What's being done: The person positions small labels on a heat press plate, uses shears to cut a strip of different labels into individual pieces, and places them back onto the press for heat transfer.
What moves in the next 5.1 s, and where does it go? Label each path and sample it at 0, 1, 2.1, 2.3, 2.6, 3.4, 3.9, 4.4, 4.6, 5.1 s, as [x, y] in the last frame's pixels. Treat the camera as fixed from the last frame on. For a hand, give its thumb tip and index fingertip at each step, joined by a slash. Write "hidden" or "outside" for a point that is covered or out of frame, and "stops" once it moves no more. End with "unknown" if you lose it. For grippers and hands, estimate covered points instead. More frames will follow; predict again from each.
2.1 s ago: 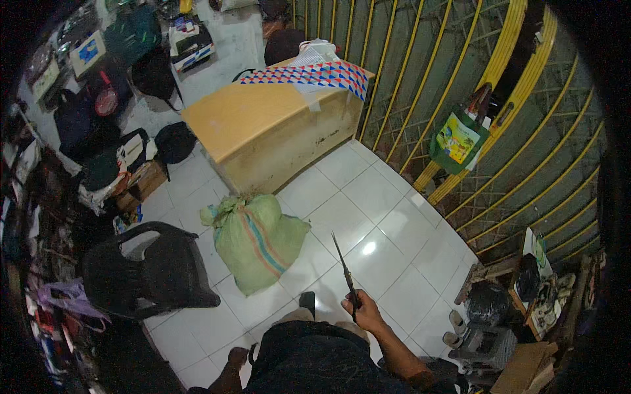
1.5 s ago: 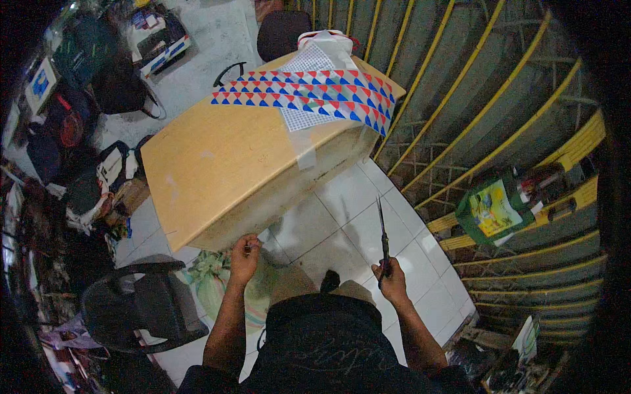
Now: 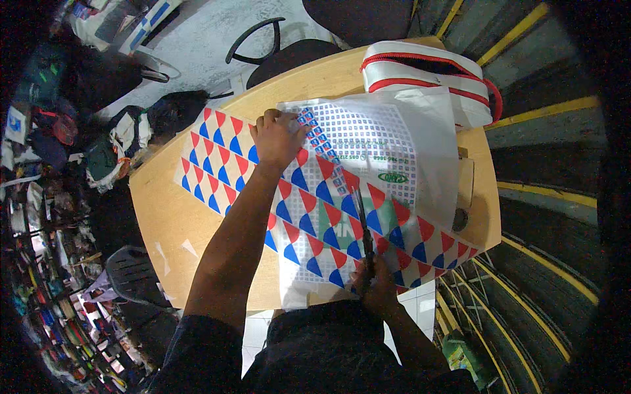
large black shears: [366, 239] [284, 233] [188, 245] [220, 255] [246, 278] [257, 266] [252, 263] [244, 268] [220, 267] [235, 272]
long strip of small blue-red labels: [321, 146] [155, 273] [120, 282] [151, 268] [164, 257] [193, 240] [187, 244] [179, 243] [181, 258] [179, 263]
large red and blue patterned transfer sheet: [320, 212] [295, 202] [305, 185] stops
left hand: [307, 130]/[294, 116] [145, 271]/[138, 247] [116, 291]/[117, 287] [143, 268]/[148, 264] [156, 245]/[161, 240] [160, 232]/[151, 232] [216, 261]/[198, 243] [207, 260]/[200, 246] [203, 255]/[192, 244] [192, 255]/[193, 248]
right hand: [354, 273]/[362, 265] [273, 287]/[275, 263] [199, 268]/[201, 259] [225, 282]/[230, 279] [247, 305]/[255, 299] [254, 293]/[262, 290] [250, 291]/[261, 288] [245, 296]/[252, 287] [231, 294]/[233, 282] [241, 301]/[250, 289]

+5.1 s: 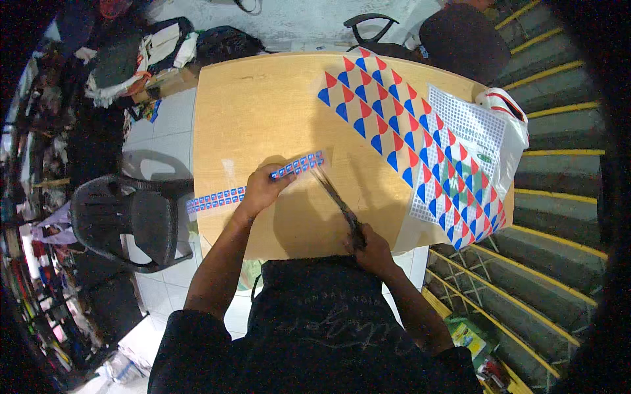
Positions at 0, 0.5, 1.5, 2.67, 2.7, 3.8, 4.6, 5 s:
large black shears: [343, 208] [339, 229] [326, 211] [326, 206] [326, 206] [399, 177] [407, 175] [344, 189]
long strip of small blue-red labels: [256, 187] [258, 181] [269, 192] [268, 192] [268, 192] [350, 194] [406, 156] [404, 178]
short block of blue-red labels: hidden hidden hidden hidden hidden [351, 152] [328, 161] [294, 161]
left hand: [293, 177]/[289, 171] [300, 166]/[299, 168] [305, 168]/[306, 175] [307, 167]/[307, 172] [307, 167]/[308, 172] [357, 162]/[357, 162] [326, 163]/[319, 158] [296, 164]/[297, 159]
right hand: [345, 242]/[355, 230] [349, 260]/[345, 249] [328, 238]/[332, 238] [329, 238]/[332, 236] [329, 238]/[332, 236] [362, 207]/[371, 198] [388, 199]/[395, 197] [344, 223]/[347, 219]

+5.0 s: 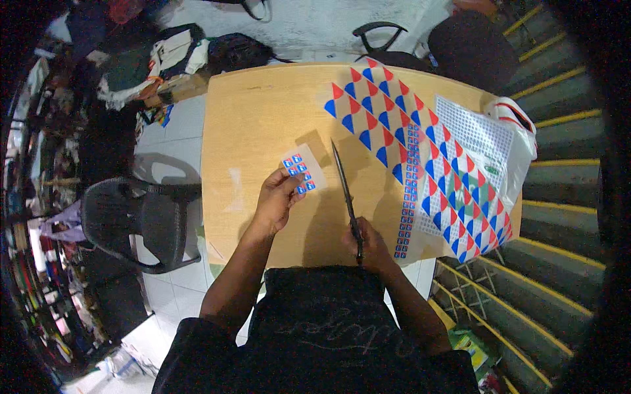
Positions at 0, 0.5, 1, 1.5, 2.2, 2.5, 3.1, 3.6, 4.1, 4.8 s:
large black shears: [349, 202] [326, 210] [328, 209] [327, 209] [340, 204] [339, 217] [326, 213] [334, 200] [323, 134] [327, 217]
short block of blue-red labels: [300, 173] [297, 171] [300, 172] [300, 170] [300, 176] [291, 181] [286, 189] [277, 186] [264, 191] [279, 177]
left hand: [302, 176]/[303, 171] [298, 174]/[297, 164] [301, 174]/[301, 166] [303, 174]/[303, 165] [300, 175]/[304, 173] [298, 175]/[300, 178] [293, 186]/[295, 188] [282, 183]/[286, 185] [263, 197]/[262, 188] [280, 178]/[278, 176]
right hand: [348, 235]/[351, 231] [329, 247]/[331, 242] [326, 248]/[333, 240] [326, 244]/[338, 244] [339, 239]/[345, 241] [342, 254]/[347, 247] [332, 244]/[335, 244] [332, 233]/[342, 231] [330, 167]/[337, 160] [334, 245]/[335, 246]

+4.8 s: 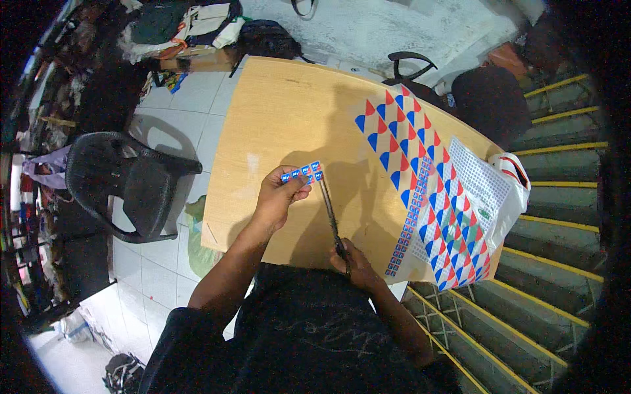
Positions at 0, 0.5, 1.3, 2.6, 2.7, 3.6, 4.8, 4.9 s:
large black shears: [333, 225] [324, 225] [325, 233] [320, 234] [320, 233] [330, 242] [321, 239] [321, 239]
short block of blue-red labels: [302, 175] [304, 194] [306, 202] [302, 203] [302, 203] [292, 203] [306, 205] [302, 205]
left hand: [304, 177]/[301, 174] [306, 195]/[305, 191] [309, 204]/[307, 200] [302, 203]/[302, 199] [303, 203]/[303, 200] [290, 201]/[294, 198] [303, 207]/[301, 202] [301, 208]/[300, 204]
right hand: [336, 252]/[335, 253] [324, 257]/[326, 255] [323, 265]/[333, 265] [322, 267]/[327, 264] [322, 266]/[328, 264] [328, 273]/[333, 269] [320, 271]/[332, 270] [321, 272]/[331, 271]

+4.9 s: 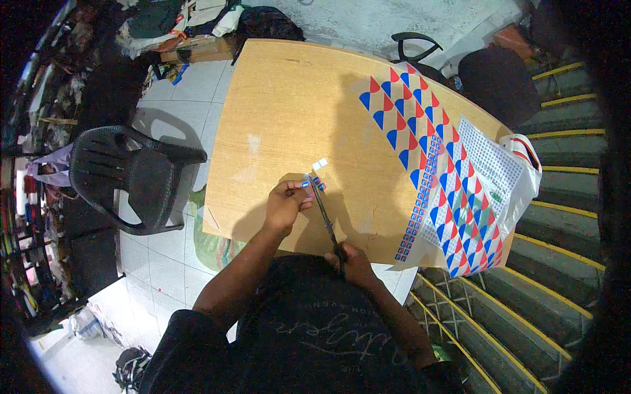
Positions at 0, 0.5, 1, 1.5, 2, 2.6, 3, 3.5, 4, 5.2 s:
large black shears: [327, 223] [331, 230] [318, 226] [317, 222] [318, 225] [348, 218] [350, 219] [351, 216] [331, 228] [319, 219]
short block of blue-red labels: [307, 186] [301, 184] [299, 191] [297, 190] [293, 194] hidden hidden hidden hidden hidden
small pair of blue-red labels: hidden [319, 184] [319, 184] [319, 184] [319, 184] [319, 184] [306, 177] [287, 167] [290, 187] [296, 187]
left hand: [306, 190]/[305, 185] [299, 187]/[300, 182] [295, 191]/[294, 187] [294, 190]/[293, 188] [292, 193]/[292, 191] [318, 186]/[319, 176] [322, 191]/[322, 185] [291, 162]/[289, 159] [281, 186]/[284, 181] [289, 186]/[288, 185]
right hand: [327, 257]/[338, 256] [333, 264]/[339, 256] [323, 259]/[331, 254] [320, 257]/[330, 254] [325, 256]/[335, 254] [343, 250]/[352, 251] [345, 251]/[353, 253] [347, 248]/[353, 250] [341, 259]/[344, 259] [324, 253]/[335, 250]

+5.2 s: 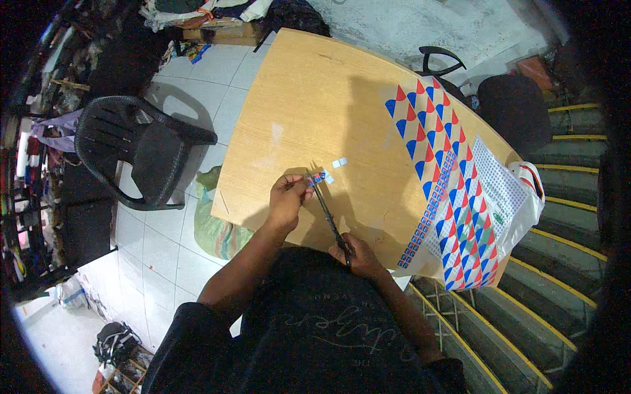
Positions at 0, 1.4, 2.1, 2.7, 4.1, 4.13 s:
large black shears: [329, 217] [358, 215] [350, 207] [341, 217] [331, 211] [331, 211]
small pair of blue-red labels: [327, 177] hidden [310, 168] [311, 171] [316, 175] [316, 175]
left hand: [305, 180]/[304, 179] [329, 183]/[329, 179] [300, 162]/[306, 160] [298, 170]/[301, 169] [309, 177]/[306, 174] [309, 178]/[306, 174]
right hand: [331, 250]/[341, 249] [352, 246]/[359, 251] [348, 242]/[351, 243] [348, 251]/[351, 249] [333, 246]/[341, 245] [333, 247]/[341, 245]

